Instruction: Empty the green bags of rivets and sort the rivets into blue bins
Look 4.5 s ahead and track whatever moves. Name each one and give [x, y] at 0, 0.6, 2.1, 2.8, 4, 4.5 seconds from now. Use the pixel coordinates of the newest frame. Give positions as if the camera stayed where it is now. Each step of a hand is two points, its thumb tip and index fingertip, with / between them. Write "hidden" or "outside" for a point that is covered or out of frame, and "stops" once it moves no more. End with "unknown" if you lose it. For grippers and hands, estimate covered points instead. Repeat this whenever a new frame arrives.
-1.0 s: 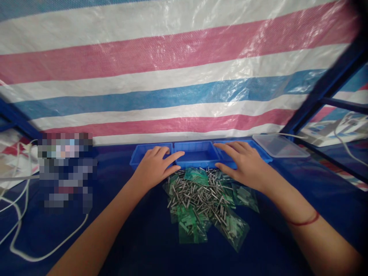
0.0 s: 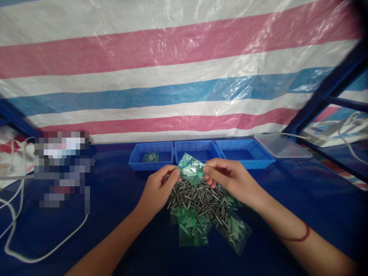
green bag of rivets: [191, 168] [192, 169] [154, 157] [154, 157] hidden hidden
green bag of rivets: hidden hidden [170, 169] [188, 173] [168, 158] [153, 158]
left hand: [179, 172]/[181, 178] [178, 174]/[182, 170] [162, 167]/[163, 174] [181, 176]/[180, 184] [161, 161]/[161, 155] [186, 182]/[190, 174]
right hand: [203, 172]/[204, 177] [205, 167]/[200, 164] [196, 187]/[193, 186] [200, 172]/[200, 179] [196, 180]/[193, 173] [194, 194]/[183, 180]

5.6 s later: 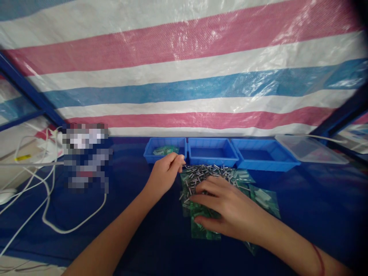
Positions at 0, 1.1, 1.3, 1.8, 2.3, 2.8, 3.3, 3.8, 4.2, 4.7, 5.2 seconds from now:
green bag of rivets: [204, 222] [209, 173] [204, 167] [208, 162] [203, 165] [170, 149] stops
green bag of rivets: hidden hidden hidden hidden hidden [187, 174] [187, 174] [188, 173] [189, 161] [202, 165] [208, 168]
left hand: [184, 157]/[184, 170] [195, 168]/[191, 183] [192, 165]/[190, 176] [194, 167]/[194, 169] [190, 161]/[191, 167] [161, 143]/[158, 145] [174, 164]/[180, 164] [182, 165]/[181, 173] [180, 157]/[178, 164] [191, 158]/[190, 166] [197, 171]/[198, 171]
right hand: [198, 220]/[189, 203] [220, 169]/[220, 173] [216, 171]/[217, 177] [221, 163]/[218, 171] [218, 172]/[212, 167] [213, 176]/[215, 176] [234, 157]/[228, 153] [218, 175]/[211, 177] [213, 178]/[210, 180] [211, 171]/[207, 166] [214, 169]/[221, 182]

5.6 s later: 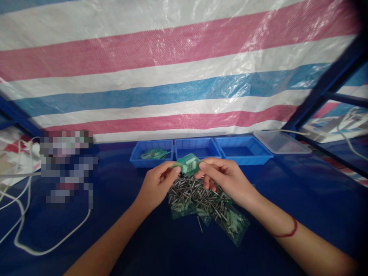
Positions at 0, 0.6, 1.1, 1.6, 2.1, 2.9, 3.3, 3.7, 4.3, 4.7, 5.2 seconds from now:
green bag of rivets: [188, 164] [189, 166] [154, 153] [152, 156] [152, 156] [152, 156] [152, 156] [152, 156] hidden hidden hidden
green bag of rivets: [182, 209] [182, 209] [182, 209] [179, 211] [180, 195] [191, 178] [189, 169] [190, 165] [159, 148] [152, 154] [152, 154]
left hand: [179, 171]/[181, 173] [182, 174]/[183, 167] [149, 150]/[147, 145] [149, 151]/[147, 164] [170, 167]/[167, 172] [181, 169]/[184, 173] [179, 169]/[180, 170] [179, 170]/[183, 165] [153, 150]/[152, 144] [157, 156]/[155, 169] [187, 185]/[191, 185]
right hand: [200, 164]/[197, 175] [199, 170]/[196, 165] [207, 159]/[211, 168] [176, 222]/[183, 209] [185, 193]/[185, 200] [195, 173]/[195, 178] [195, 172]/[199, 184] [200, 166]/[193, 164] [202, 165]/[205, 162] [230, 169]/[232, 176] [240, 190]/[239, 183]

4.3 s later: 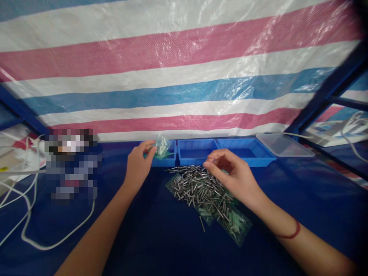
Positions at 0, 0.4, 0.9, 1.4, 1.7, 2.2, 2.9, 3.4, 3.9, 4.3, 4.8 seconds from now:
green bag of rivets: [162, 147] [156, 154] [156, 154] [156, 154] [156, 154] [156, 154] [156, 154] [156, 154] hidden hidden hidden
green bag of rivets: [248, 195] [248, 195] [249, 191] [199, 173] [194, 167] [195, 171] [195, 172] [142, 139] [158, 151] [159, 147] [163, 153]
left hand: [157, 149]/[156, 143] [161, 155]/[158, 168] [190, 184]/[194, 184] [192, 180]/[195, 181] [187, 176]/[189, 175] [188, 175]/[190, 177] [187, 174]/[188, 169] [138, 145]/[132, 136] [166, 161]/[165, 156] [153, 148]/[151, 141] [170, 162]/[170, 157]
right hand: [206, 165]/[208, 162] [233, 170]/[235, 176] [243, 191]/[242, 184] [206, 170]/[200, 163] [202, 164]/[200, 164] [205, 169]/[203, 175] [204, 174]/[203, 173] [205, 174]/[201, 165] [194, 196]/[189, 199] [195, 194]/[189, 197] [188, 212]/[183, 202]

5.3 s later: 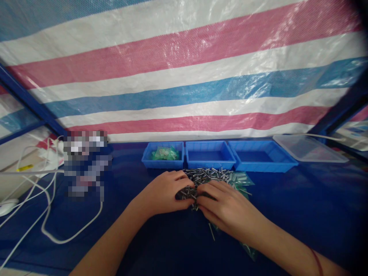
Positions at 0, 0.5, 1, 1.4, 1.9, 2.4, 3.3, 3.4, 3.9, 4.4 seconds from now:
green bag of rivets: [217, 223] [217, 223] [217, 223] [217, 223] [217, 223] [217, 223] [217, 223] [218, 220] [221, 206] [206, 176]
single metal rivet: [212, 232] [212, 232] [212, 232] [212, 232] [212, 232] [218, 203] [225, 172] [223, 172] hidden hidden
left hand: [193, 202]/[195, 191] [192, 202]/[195, 193] [192, 201]/[196, 196] [196, 213]/[200, 199] [198, 210]/[201, 201] [200, 216]/[203, 201] [224, 247]/[215, 220] [230, 251]/[216, 223] [215, 210]/[209, 211] [193, 175]/[193, 176]
right hand: [201, 204]/[199, 206] [205, 221]/[200, 207] [208, 211]/[200, 208] [209, 204]/[201, 203] [204, 272]/[202, 232] [176, 270]/[175, 265] [227, 174]/[225, 177] [225, 175]/[223, 177] [214, 191]/[218, 199] [214, 182]/[218, 191]

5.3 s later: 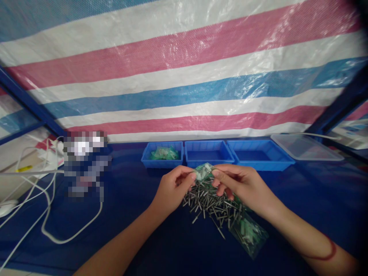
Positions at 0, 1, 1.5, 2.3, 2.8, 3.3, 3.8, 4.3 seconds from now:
green bag of rivets: [204, 175] [155, 152] [168, 154] [163, 155] stops
green bag of rivets: [251, 235] [251, 235] [250, 227] [239, 199] [211, 170] [208, 173] [206, 174] [207, 177]
left hand: [195, 176]/[196, 176] [147, 151]/[147, 146] [164, 157]/[164, 153] [230, 221]/[232, 203] [223, 207]/[223, 195] [196, 177]/[195, 173] [198, 179]/[198, 182] [195, 174]/[199, 173]
right hand: [213, 173]/[206, 173] [234, 187]/[249, 198] [247, 233]/[244, 208] [242, 204]/[229, 189] [219, 167]/[215, 158] [218, 168]/[217, 166] [215, 173]/[215, 172] [217, 172]/[217, 174]

